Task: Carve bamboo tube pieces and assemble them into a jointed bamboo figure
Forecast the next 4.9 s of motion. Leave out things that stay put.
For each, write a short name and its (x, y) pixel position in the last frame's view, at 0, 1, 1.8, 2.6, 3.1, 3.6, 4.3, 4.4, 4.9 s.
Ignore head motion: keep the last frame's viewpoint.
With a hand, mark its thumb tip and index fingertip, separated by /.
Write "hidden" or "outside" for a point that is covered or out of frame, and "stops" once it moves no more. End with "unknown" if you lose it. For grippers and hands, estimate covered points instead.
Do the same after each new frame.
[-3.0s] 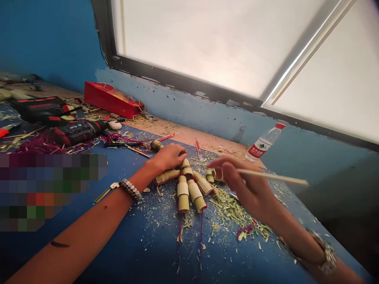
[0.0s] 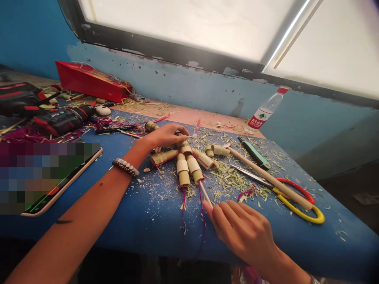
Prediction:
thin bamboo stick: (207, 197) (215, 184) (215, 181) (206, 194) (199, 191) (200, 191) (197, 190) (196, 189) (187, 196)
jointed bamboo figure: (185, 162) (185, 155) stops
left hand: (187, 137)/(188, 137) (191, 142)/(191, 139) (191, 139)/(189, 138) (186, 130)/(181, 132) (182, 133)/(179, 136) (187, 131)/(186, 129) (183, 128)/(184, 128) stops
right hand: (209, 203)/(220, 225) (222, 192)/(223, 207) (224, 189)/(221, 203) (212, 204)/(213, 204) (203, 198)/(207, 199) (203, 199)/(208, 201) (199, 195)/(200, 201) (200, 195)/(199, 201) (193, 197)/(187, 195)

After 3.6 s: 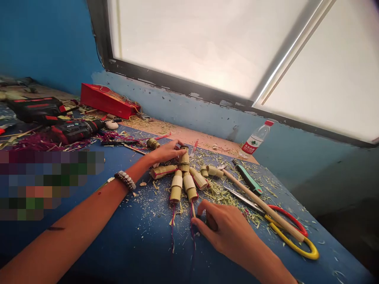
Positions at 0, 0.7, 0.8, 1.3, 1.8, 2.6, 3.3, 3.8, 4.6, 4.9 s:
thin bamboo stick: (194, 211) (190, 210) (189, 209) (180, 215) (183, 217) (185, 209) (202, 220) (203, 214) (204, 206) (202, 201)
left hand: (185, 151)/(185, 149) (181, 148)/(183, 148) (180, 148)/(183, 148) (180, 148)/(182, 148) (183, 149)/(183, 148) (192, 176)/(190, 177) (191, 197)/(197, 194) (186, 167)/(191, 160) (189, 164)/(192, 160) (188, 163)/(191, 158)
right hand: (196, 220)/(201, 223) (192, 215)/(193, 222) (193, 215)/(192, 223) (186, 217)/(180, 215) (184, 210)/(180, 217) (185, 209)/(189, 222) (216, 238)/(212, 261) unknown

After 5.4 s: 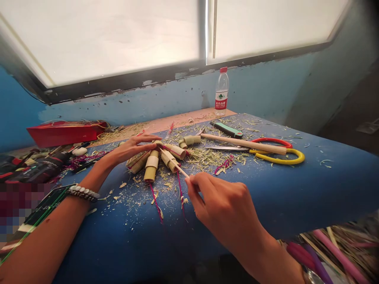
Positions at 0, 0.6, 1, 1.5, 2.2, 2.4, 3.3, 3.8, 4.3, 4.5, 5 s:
thin bamboo stick: (176, 165) (169, 168) (163, 172) (159, 171) (160, 178) stops
jointed bamboo figure: (158, 156) (159, 157) (157, 157) (150, 158) (150, 157) (151, 156) (159, 159) (151, 157) (152, 154) (153, 154) (156, 159)
left hand: (157, 146)/(162, 141) (157, 149)/(162, 141) (156, 152)/(158, 139) (143, 168)/(150, 161) (132, 162)/(133, 159) (148, 160)/(143, 154) (165, 145)/(158, 146) (158, 139)/(156, 138) (153, 132)/(153, 136) (153, 134)/(154, 137) (151, 142)/(150, 139)
right hand: (194, 180)/(195, 198) (178, 179)/(180, 188) (161, 195)/(169, 187) (168, 191)/(162, 188) (173, 154)/(171, 159) (161, 160)/(159, 158) (164, 160)/(165, 160) (162, 169)/(153, 173) (166, 174)/(154, 182) (175, 170)/(160, 179) (171, 172)/(150, 180)

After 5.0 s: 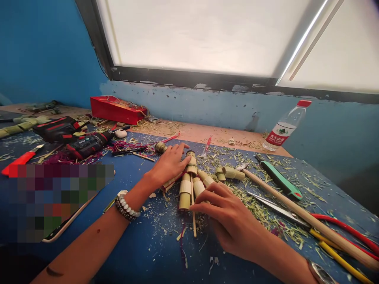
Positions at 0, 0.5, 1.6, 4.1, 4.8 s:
wooden-handled hammer: (302, 213) (302, 213) (302, 213) (302, 213) (298, 205)
left hand: (190, 156)/(189, 150) (189, 153)/(192, 150) (181, 145)/(182, 149) unknown
right hand: (210, 213)/(188, 213) (221, 196)/(206, 200) (219, 179)/(209, 177) (267, 275)/(252, 256) outside/(351, 244)

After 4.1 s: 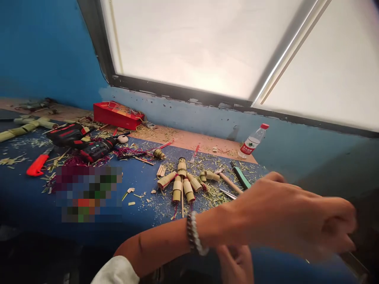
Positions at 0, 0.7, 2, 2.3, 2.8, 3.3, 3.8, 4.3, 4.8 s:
thin bamboo stick: (182, 199) (183, 194) (180, 192) (181, 193) (187, 199) (183, 199) (183, 184) (184, 188) (180, 190)
wooden-handled hammer: (231, 184) (249, 197) (248, 185) stops
left hand: (343, 230)/(338, 231) (181, 207)/(174, 216) (178, 205)/(176, 210) (180, 204)/(179, 209) (180, 195)/(187, 187) (184, 189)/(185, 187) (184, 188)/(186, 188) (179, 177)/(187, 173) (183, 173)/(188, 171)
right hand: (217, 227)/(213, 222) (277, 222)/(269, 217) (265, 217)/(259, 207) (196, 209)/(187, 197) (181, 199)/(181, 193) (181, 202)/(180, 198) (183, 203)/(181, 198) (185, 206)/(179, 199) (186, 217)/(177, 206)

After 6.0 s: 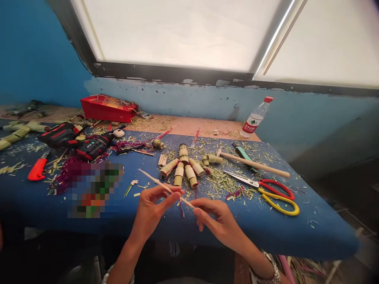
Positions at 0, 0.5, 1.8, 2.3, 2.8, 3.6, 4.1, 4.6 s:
thin bamboo stick: (167, 189) (190, 203) (170, 218) (160, 245) (163, 238) (160, 220) (150, 211) (177, 205)
left hand: (181, 192)/(180, 191) (186, 214)/(190, 203) (168, 223)/(169, 232) (157, 249)/(154, 268) (159, 241)/(163, 249) (150, 201)/(154, 212) (154, 196)/(155, 197) (176, 204)/(176, 212)
right hand: (194, 211)/(185, 209) (196, 206)/(195, 209) (189, 231)/(176, 227) (172, 259)/(167, 257) (168, 241)/(164, 251) (174, 227)/(170, 239) (229, 199)/(227, 192) (186, 200)/(182, 199)

